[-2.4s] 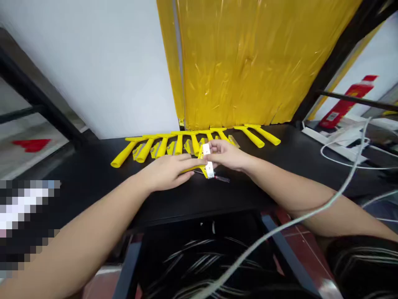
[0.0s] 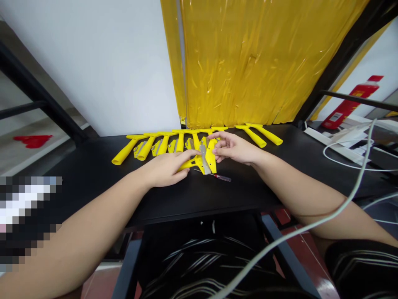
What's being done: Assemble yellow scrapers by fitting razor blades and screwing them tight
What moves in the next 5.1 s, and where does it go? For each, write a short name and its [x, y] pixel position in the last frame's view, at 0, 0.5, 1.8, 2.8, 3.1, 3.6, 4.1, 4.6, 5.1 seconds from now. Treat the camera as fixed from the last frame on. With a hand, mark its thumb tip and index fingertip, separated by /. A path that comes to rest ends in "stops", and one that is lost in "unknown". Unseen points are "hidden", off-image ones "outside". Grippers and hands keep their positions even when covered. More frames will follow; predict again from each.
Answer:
steel razor blade: [205, 161] [206, 169] [208, 172] [210, 165] [212, 165] [211, 163] [210, 159] stops
yellow clamp plate: [211, 158] [207, 162] [208, 162] [207, 165] [206, 165] [205, 163] [204, 162] stops
left hand: [187, 169]/[198, 154] [189, 170]/[203, 163] [189, 171]/[203, 163] [189, 172]/[205, 166] [190, 173]/[205, 166] [189, 171]/[203, 164] stops
right hand: [211, 154]/[209, 141] [204, 156]/[208, 145] [207, 158]/[200, 148] [208, 159]/[203, 149] [209, 161]/[204, 150] [207, 157]/[206, 146] [207, 152]/[209, 142] [207, 156]/[207, 145] [205, 162]/[205, 147]

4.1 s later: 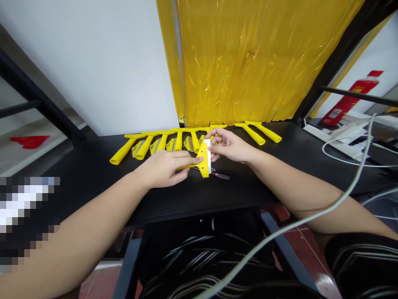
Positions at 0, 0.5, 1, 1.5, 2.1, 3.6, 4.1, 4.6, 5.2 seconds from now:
right hand: [206, 151]/[207, 140] [205, 155]/[205, 143] [204, 160]/[203, 145] [203, 160]/[201, 143] [209, 160]/[211, 160] [204, 154]/[207, 152] [201, 148]/[205, 142] [213, 169]/[206, 171] [214, 166]/[211, 169]

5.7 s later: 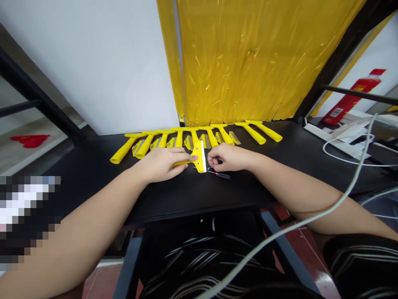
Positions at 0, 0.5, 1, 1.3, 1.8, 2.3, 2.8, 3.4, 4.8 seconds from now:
steel razor blade: [203, 156] [205, 152] [205, 149] [205, 148] [203, 151] [203, 151] [205, 149] stops
yellow clamp plate: [198, 156] [200, 156] [200, 155] [200, 154] [198, 151] [198, 152] [200, 153] [201, 152] [200, 148]
tiny silver screw: [208, 160] [203, 155] [202, 154] [202, 153] hidden hidden hidden hidden hidden
right hand: [217, 167]/[215, 169] [209, 163]/[208, 164] [206, 160]/[209, 163] [205, 160]/[206, 161] [215, 186]/[211, 187] [213, 179]/[211, 182] [205, 162]/[205, 161] [203, 160]/[209, 153] [212, 157]/[212, 159]

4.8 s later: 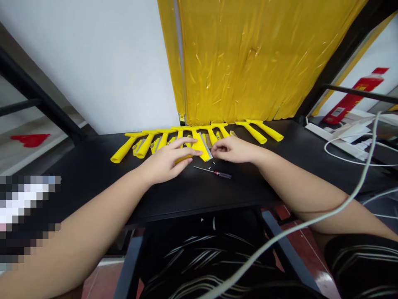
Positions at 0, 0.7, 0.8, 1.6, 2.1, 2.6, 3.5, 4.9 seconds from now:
yellow scraper handle: [180, 156] [174, 159] [174, 160] [173, 164] [173, 165] [169, 159] stops
steel razor blade: [206, 146] [197, 129] [197, 129] [198, 133] [199, 134] [191, 132] [191, 131] [187, 126]
yellow clamp plate: [200, 147] [194, 135] [194, 135] [195, 139] [196, 140] [188, 137] [188, 136] [184, 130]
small screwdriver: [215, 173] [215, 173] [215, 173] [215, 173] [215, 173] [215, 174] [215, 151] [210, 140]
left hand: [190, 160]/[200, 156] [187, 144]/[186, 135] [188, 145]/[187, 137] [188, 149]/[186, 141] [190, 150]/[188, 142] [184, 145]/[180, 137] [183, 146]/[180, 136] [180, 142]/[175, 133]
right hand: [213, 156]/[213, 158] [204, 147]/[207, 146] [204, 147]/[206, 146] [200, 151]/[209, 149] [200, 152]/[209, 150] [223, 178]/[225, 176] [220, 156]/[220, 156] [211, 146]/[214, 142]

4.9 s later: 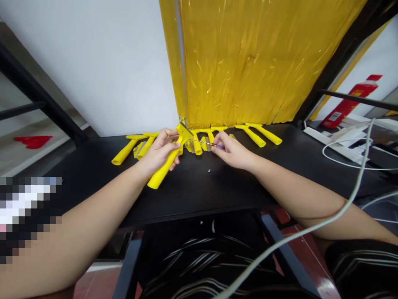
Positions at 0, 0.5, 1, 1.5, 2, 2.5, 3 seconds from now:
left hand: [181, 145]/[176, 136] [181, 145]/[175, 136] [182, 144]/[174, 134] [181, 143]/[173, 134] [182, 144]/[175, 135] [180, 143]/[175, 136] [179, 152]/[181, 143]
right hand: [211, 149]/[214, 146] [214, 140]/[217, 145] [213, 136]/[216, 146] [211, 141]/[214, 139] [209, 138]/[216, 141] [209, 142]/[214, 144] [209, 151]/[215, 159]

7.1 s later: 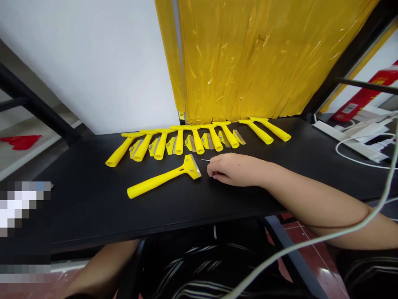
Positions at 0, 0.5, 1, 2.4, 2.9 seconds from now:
yellow scraper handle: [167, 177] [167, 177] [166, 178] [168, 176] [174, 171]
steel razor blade: [196, 165] [196, 165] [196, 166] [195, 165] [204, 142]
yellow clamp plate: [190, 167] [190, 167] [191, 168] [191, 169] [199, 148]
tiny silver screw: hidden hidden hidden [212, 168] [208, 159]
right hand: [217, 175]/[215, 181] [222, 180]/[219, 183] [216, 174]/[213, 176] [216, 170]/[214, 170] [210, 157]/[212, 159]

